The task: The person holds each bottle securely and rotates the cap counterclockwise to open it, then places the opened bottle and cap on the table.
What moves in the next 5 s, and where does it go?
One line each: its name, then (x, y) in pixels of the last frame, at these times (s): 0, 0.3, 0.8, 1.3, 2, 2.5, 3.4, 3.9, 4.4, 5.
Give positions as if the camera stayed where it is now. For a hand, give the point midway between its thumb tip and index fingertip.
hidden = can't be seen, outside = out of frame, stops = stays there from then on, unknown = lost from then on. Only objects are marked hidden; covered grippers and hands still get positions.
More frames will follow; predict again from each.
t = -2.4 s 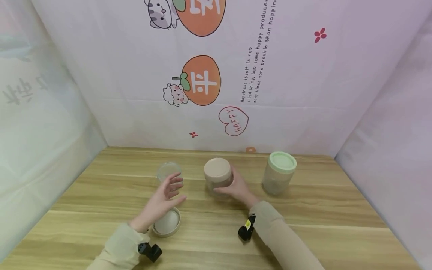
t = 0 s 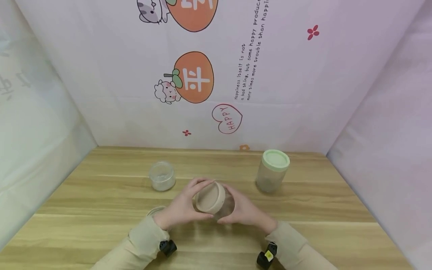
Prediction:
pinkish beige screw lid: (210, 198) (210, 202) (209, 203) (208, 204) (207, 203) (205, 200) (205, 199) (205, 196) (203, 201) (200, 204)
left hand: (219, 200) (219, 204) (219, 205) (217, 206) (215, 205) (215, 201) (214, 197) (213, 194) (210, 206) (207, 208)

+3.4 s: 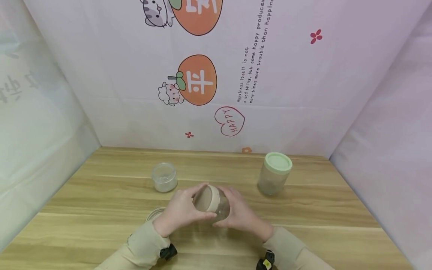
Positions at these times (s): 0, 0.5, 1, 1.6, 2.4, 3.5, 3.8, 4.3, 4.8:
left hand: (216, 199) (215, 196) (212, 207) (209, 210) (210, 211) (212, 204) (211, 201) (213, 201) (212, 204)

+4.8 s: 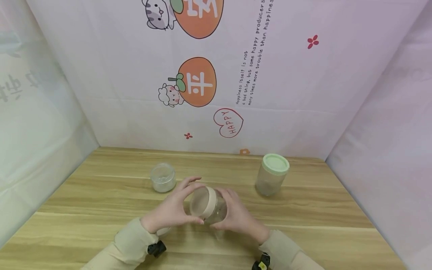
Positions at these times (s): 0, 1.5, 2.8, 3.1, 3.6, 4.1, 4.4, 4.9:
left hand: (210, 203) (209, 211) (211, 201) (212, 199) (210, 195) (211, 198) (210, 211) (209, 214)

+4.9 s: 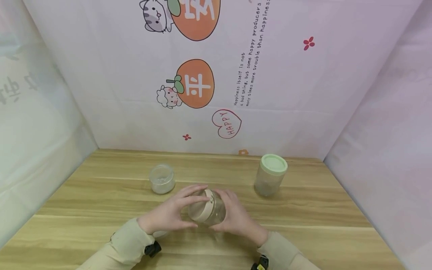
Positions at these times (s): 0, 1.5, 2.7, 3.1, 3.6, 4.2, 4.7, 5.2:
medium clear plastic jar: (216, 209) (216, 210) (216, 209) (216, 209) (216, 209) (214, 208) (222, 208) (253, 200)
pinkish beige screw lid: (202, 206) (201, 206) (202, 206) (201, 206) (198, 204) (193, 205) (194, 204) (208, 213)
left hand: (208, 214) (210, 206) (213, 207) (211, 215) (208, 210) (203, 206) (204, 204) (216, 212)
right hand: (215, 210) (215, 211) (216, 210) (215, 210) (216, 210) (216, 210) (226, 210) (257, 203)

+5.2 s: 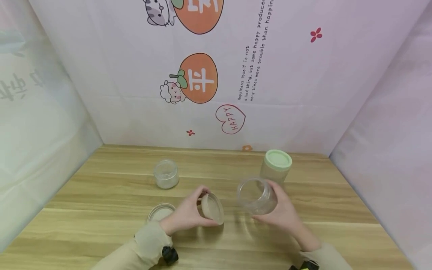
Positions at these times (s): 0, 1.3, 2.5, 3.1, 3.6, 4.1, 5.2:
medium clear plastic jar: (257, 197) (266, 198) (255, 197) (246, 190) (234, 182) (222, 175) (217, 172)
pinkish beige screw lid: (212, 208) (221, 216) stops
left hand: (220, 208) (225, 214) (215, 197) (204, 195) (204, 195) (204, 194) (211, 190)
right hand: (261, 200) (270, 202) (259, 199) (251, 189) (239, 179) (227, 173) (231, 174)

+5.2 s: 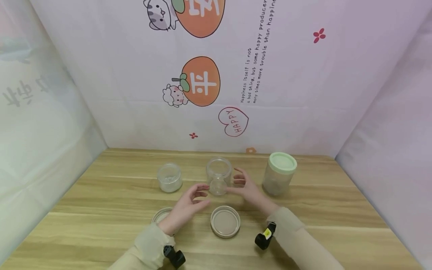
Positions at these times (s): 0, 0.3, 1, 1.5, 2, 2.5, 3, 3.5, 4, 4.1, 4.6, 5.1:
tall clear jar with green lid: (279, 174) (279, 174) (279, 174) (279, 174) (278, 174) (274, 179) (275, 188) (271, 205) (267, 211) (266, 210) (262, 213) (260, 214)
left hand: (214, 193) (218, 192) (235, 191) (242, 191) (250, 192) (249, 192) (245, 192) (249, 197) (259, 208) (261, 209) (264, 216) (263, 218)
right hand: (235, 177) (250, 184) (288, 186) (290, 178) (281, 174) (277, 179) (279, 191) (277, 209) (273, 216) (272, 216) (270, 217) (269, 218)

